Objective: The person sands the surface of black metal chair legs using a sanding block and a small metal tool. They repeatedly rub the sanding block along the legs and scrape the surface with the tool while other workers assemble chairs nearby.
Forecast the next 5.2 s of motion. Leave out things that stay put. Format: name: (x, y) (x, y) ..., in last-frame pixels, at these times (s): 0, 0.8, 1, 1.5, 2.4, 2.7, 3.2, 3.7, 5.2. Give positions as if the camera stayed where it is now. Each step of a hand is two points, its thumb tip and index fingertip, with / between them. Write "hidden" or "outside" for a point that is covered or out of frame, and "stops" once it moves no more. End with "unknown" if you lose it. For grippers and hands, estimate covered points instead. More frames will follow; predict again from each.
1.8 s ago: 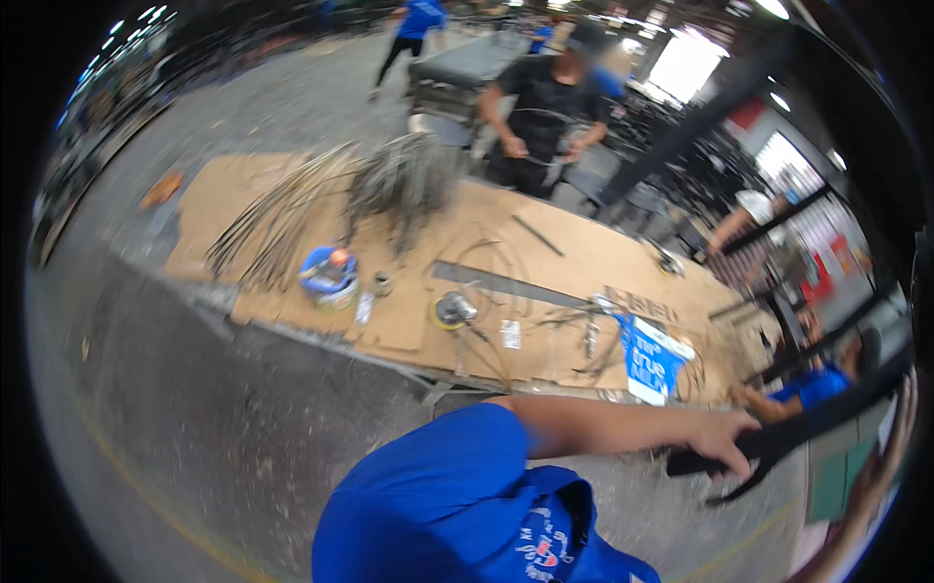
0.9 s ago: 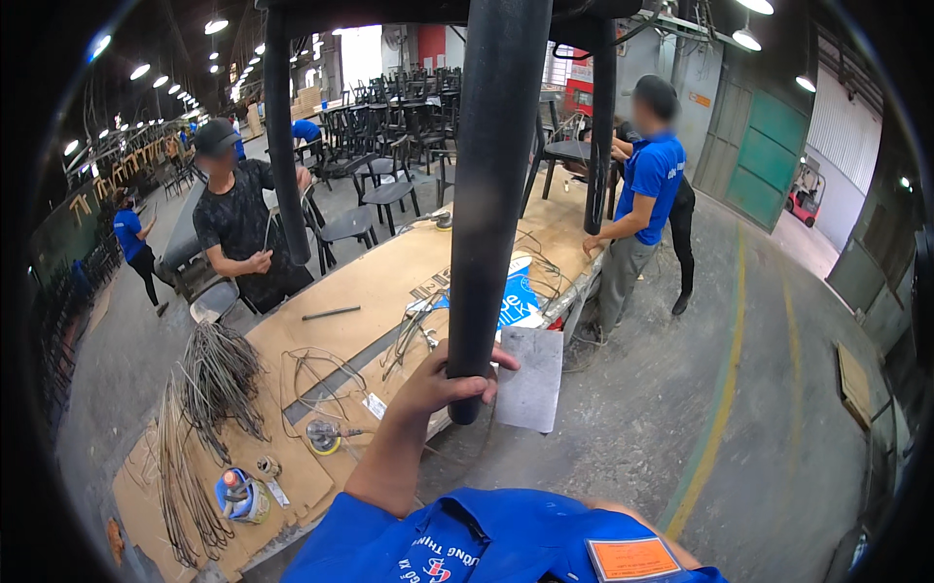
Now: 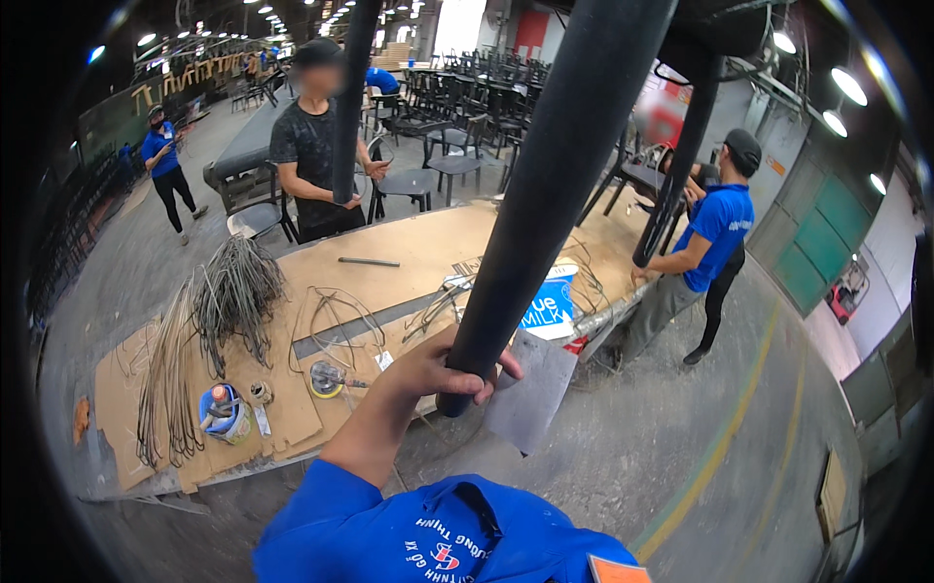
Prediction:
black chair: (569, 146) (399, 85) (368, 75) (313, 84) (251, 68) (316, 75) (180, 148) (650, 283) (559, 231)
gray sandpaper sheet: (531, 391) (476, 375) (457, 375) (438, 366) (405, 379) (406, 388) (492, 388) (618, 330) (574, 345)
dark navy cap: (617, 472) (589, 257) (568, 179) (548, 235) (548, 235) (548, 235) (548, 235) hidden hidden
left hand: (477, 396)/(511, 365) (416, 382)/(463, 368) (396, 378)/(448, 365) (374, 368)/(426, 360) (328, 378)/(394, 359) (339, 389)/(400, 371) (276, 440)/(331, 386) outside unknown
right hand: (562, 514)/(552, 516) (499, 426)/(493, 434) (560, 247)/(551, 253) (488, 353)/(484, 358) (474, 361)/(459, 349) (400, 402)/(406, 328) (496, 406)/(473, 353) (611, 338)/(609, 311) (571, 351)/(542, 339)

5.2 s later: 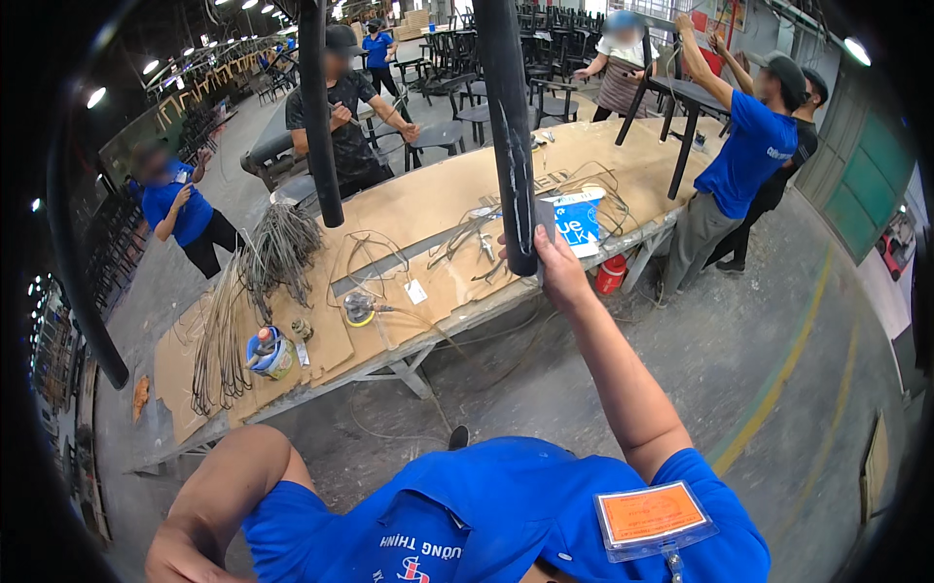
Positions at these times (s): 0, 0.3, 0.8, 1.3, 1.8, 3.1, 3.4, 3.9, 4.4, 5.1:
black chair: (506, 117) (486, 88) (512, 57) (564, 65) (556, 55) (536, 66) (505, 64) (456, 63) (449, 69) (435, 85)
gray sandpaper sheet: (544, 222) (520, 230) (543, 233) (588, 241) (609, 224) (530, 160) (511, 177) (480, 209) (446, 173) (438, 203)
left hand: outside outside (519, 142)/(545, 130) (569, 231)/(591, 183) (582, 224)/(586, 169) (567, 209)/(555, 187) (537, 206)/(524, 190) (440, 201)/(474, 186) (399, 185)/(463, 184) (397, 184)/(457, 188)
right hand: (538, 225)/(514, 220) (510, 233)/(501, 214) (531, 236)/(529, 212) (568, 237)/(581, 206) (590, 230)/(597, 180) (549, 175)/(502, 161) (525, 187)/(485, 174) (499, 227)/(464, 227) (464, 188)/(422, 185) (447, 209)/(409, 210)

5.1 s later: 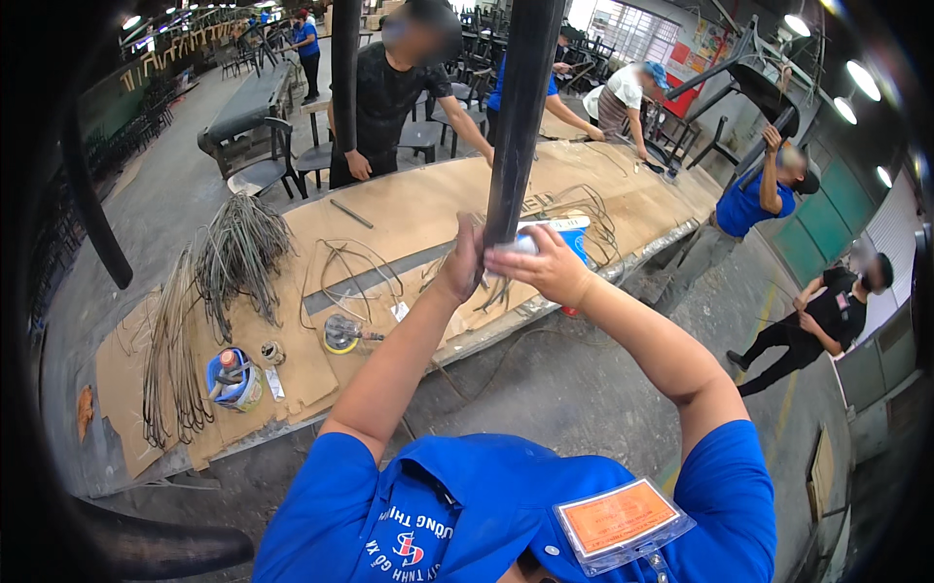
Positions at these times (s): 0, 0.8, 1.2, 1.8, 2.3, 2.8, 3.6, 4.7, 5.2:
black chair: (522, 102) (490, 63) (498, 59) (507, 41) (475, 57) (485, 54) (452, 40) (403, 49) (390, 44)
gray sandpaper sheet: (514, 248) (501, 161) (560, 210) (525, 90) (498, 162) (505, 155) (460, 205) (436, 228) (491, 137)
left hand: (457, 212)/(516, 226) (447, 227)/(497, 229) (518, 224)/(511, 205) (527, 225)/(520, 217) (517, 212)/(504, 192) (515, 215)/(504, 207) (481, 212)/(466, 199) (455, 241)/(426, 193) (438, 238)/(407, 198)
right hand: (518, 255)/(482, 252) (518, 186)/(474, 172) (561, 231)/(549, 184) (499, 115)/(546, 106) (472, 148)/(511, 136) (474, 137)/(516, 134) (432, 195)/(471, 179) (414, 218)/(445, 196) (460, 152)/(482, 132)

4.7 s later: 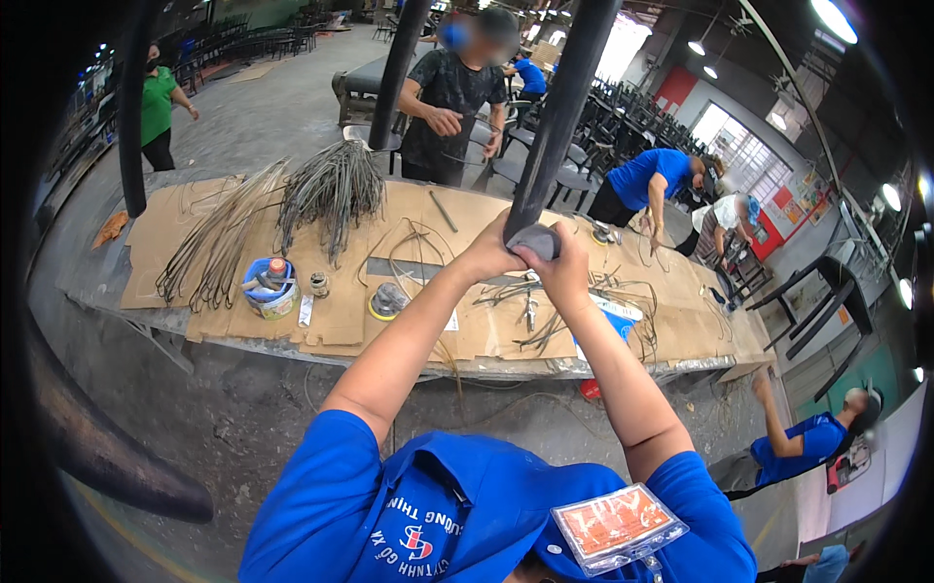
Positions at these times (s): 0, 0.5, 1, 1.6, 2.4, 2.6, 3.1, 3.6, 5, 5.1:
black chair: (568, 95) (558, 85) (548, 72) (479, 68) (290, 118) (227, 104) (218, 214) (206, 199) (291, 74) (286, 81)
gray sandpaper sheet: (533, 242) (606, 192) (560, 116) (491, 122) (336, 195) (303, 225) (289, 253) (274, 241) (338, 212) (331, 214)
thin metal scraper blade: hidden hidden hidden hidden hidden hidden (276, 293) (263, 300) (344, 126) (330, 123)
left hand: (539, 262)/(533, 214) (526, 254)/(516, 212) (515, 242)/(505, 211) (465, 207)/(450, 180) (336, 199)/(321, 191) (308, 219)/(294, 210) (295, 256)/(288, 252) (285, 247)/(270, 237) (336, 203)/(320, 199) (329, 205)/(314, 200)
right hand: (520, 226)/(551, 221) (579, 193)/(600, 186) (509, 130)/(578, 99) (446, 143)/(505, 109) (363, 182)/(354, 186) (336, 234)/(333, 238) (272, 314)/(270, 316) (231, 301)/(232, 303) (356, 135)/(335, 114) (342, 131)/(323, 111)

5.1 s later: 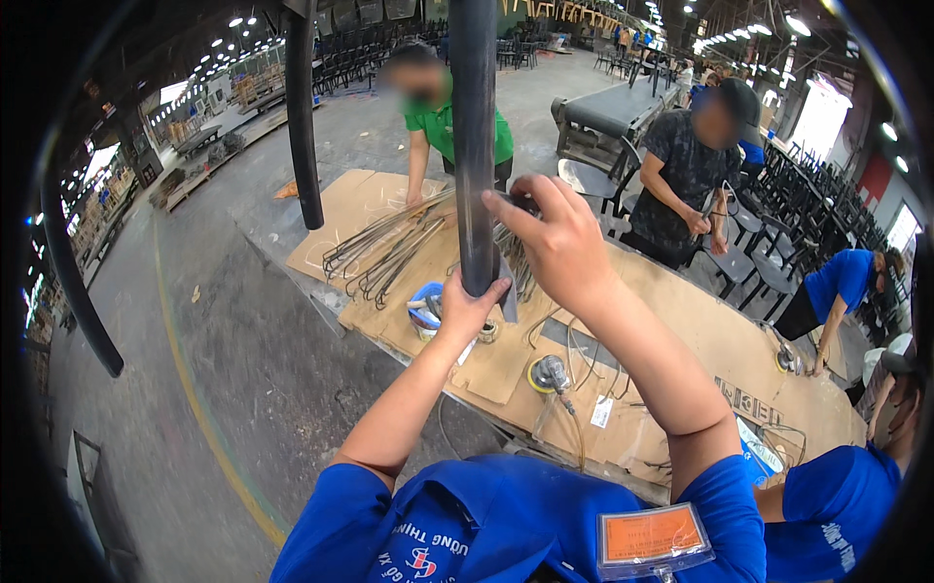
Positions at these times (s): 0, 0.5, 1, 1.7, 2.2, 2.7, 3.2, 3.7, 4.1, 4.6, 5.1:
black chair: (473, 124) (464, 115) (465, 107) (454, 115) (451, 114) (445, 111) (434, 110) (430, 104) (430, 104) (426, 106) (425, 110)
gray sandpaper sheet: (506, 291) (486, 285) (481, 280) (472, 283) (470, 286) (466, 285) (458, 285) (457, 280) stops
thin metal scraper blade: (514, 201) (492, 185) (484, 173) (472, 193) (462, 181) (462, 198) (455, 216) (447, 157) (448, 215) (444, 180) (439, 175)
left hand: (506, 282)/(491, 269) (484, 272)/(468, 259) (481, 269)/(466, 254) (470, 269)/(455, 260) (467, 275)/(453, 261) (465, 274)/(451, 260) (455, 271)/(442, 259) (455, 266)/(442, 257) (454, 265)/(441, 255) (454, 259)/(443, 250) (454, 254)/(443, 246)
right hand: (522, 225)/(498, 196) (492, 210)/(462, 185) (483, 200)/(454, 175) (463, 213)/(437, 192) (460, 206)/(432, 186) (463, 222)/(428, 203) (455, 241)/(421, 222) (444, 177)/(412, 163) (448, 219)/(419, 211) (439, 189)/(409, 187) (430, 187)/(410, 178)

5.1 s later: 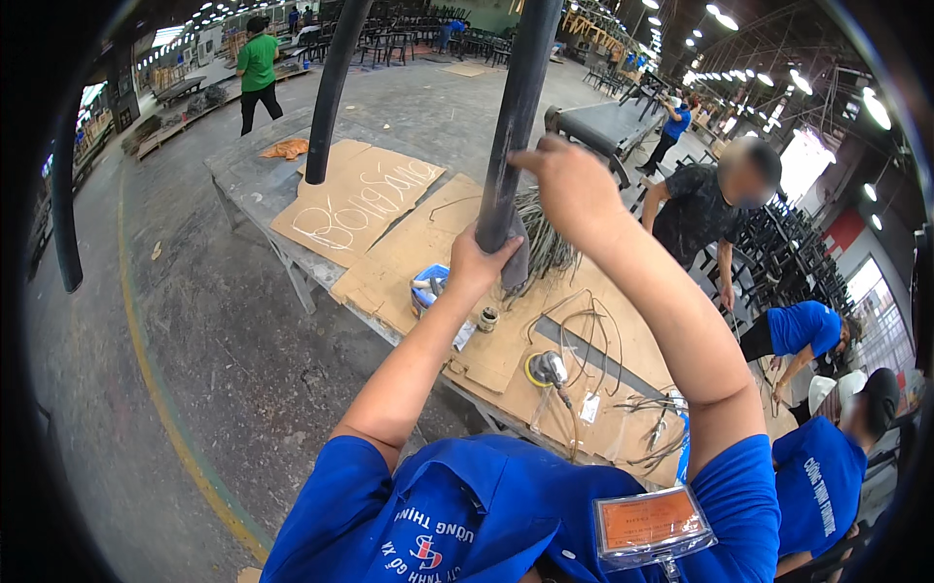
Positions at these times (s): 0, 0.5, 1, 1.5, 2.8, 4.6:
black chair: (521, 95) (517, 92) (512, 108) (505, 94) (494, 95) (460, 107)
gray sandpaper sheet: (515, 259) (514, 260) (514, 270) (512, 261) (504, 258) (472, 227)
thin metal scraper blade: (531, 160) (527, 198) (524, 214) (519, 192) (508, 225) (530, 186)
left hand: (519, 240)/(504, 229) (517, 239)/(503, 229) (515, 243)/(504, 233) (513, 237)/(501, 232) (500, 234)/(493, 231) (475, 215)/(464, 214)
right hand: (548, 171)/(522, 157) (546, 218)/(516, 204) (530, 240)/(508, 212) (532, 218)/(503, 190) (516, 248)/(495, 224) (539, 206)/(533, 195)

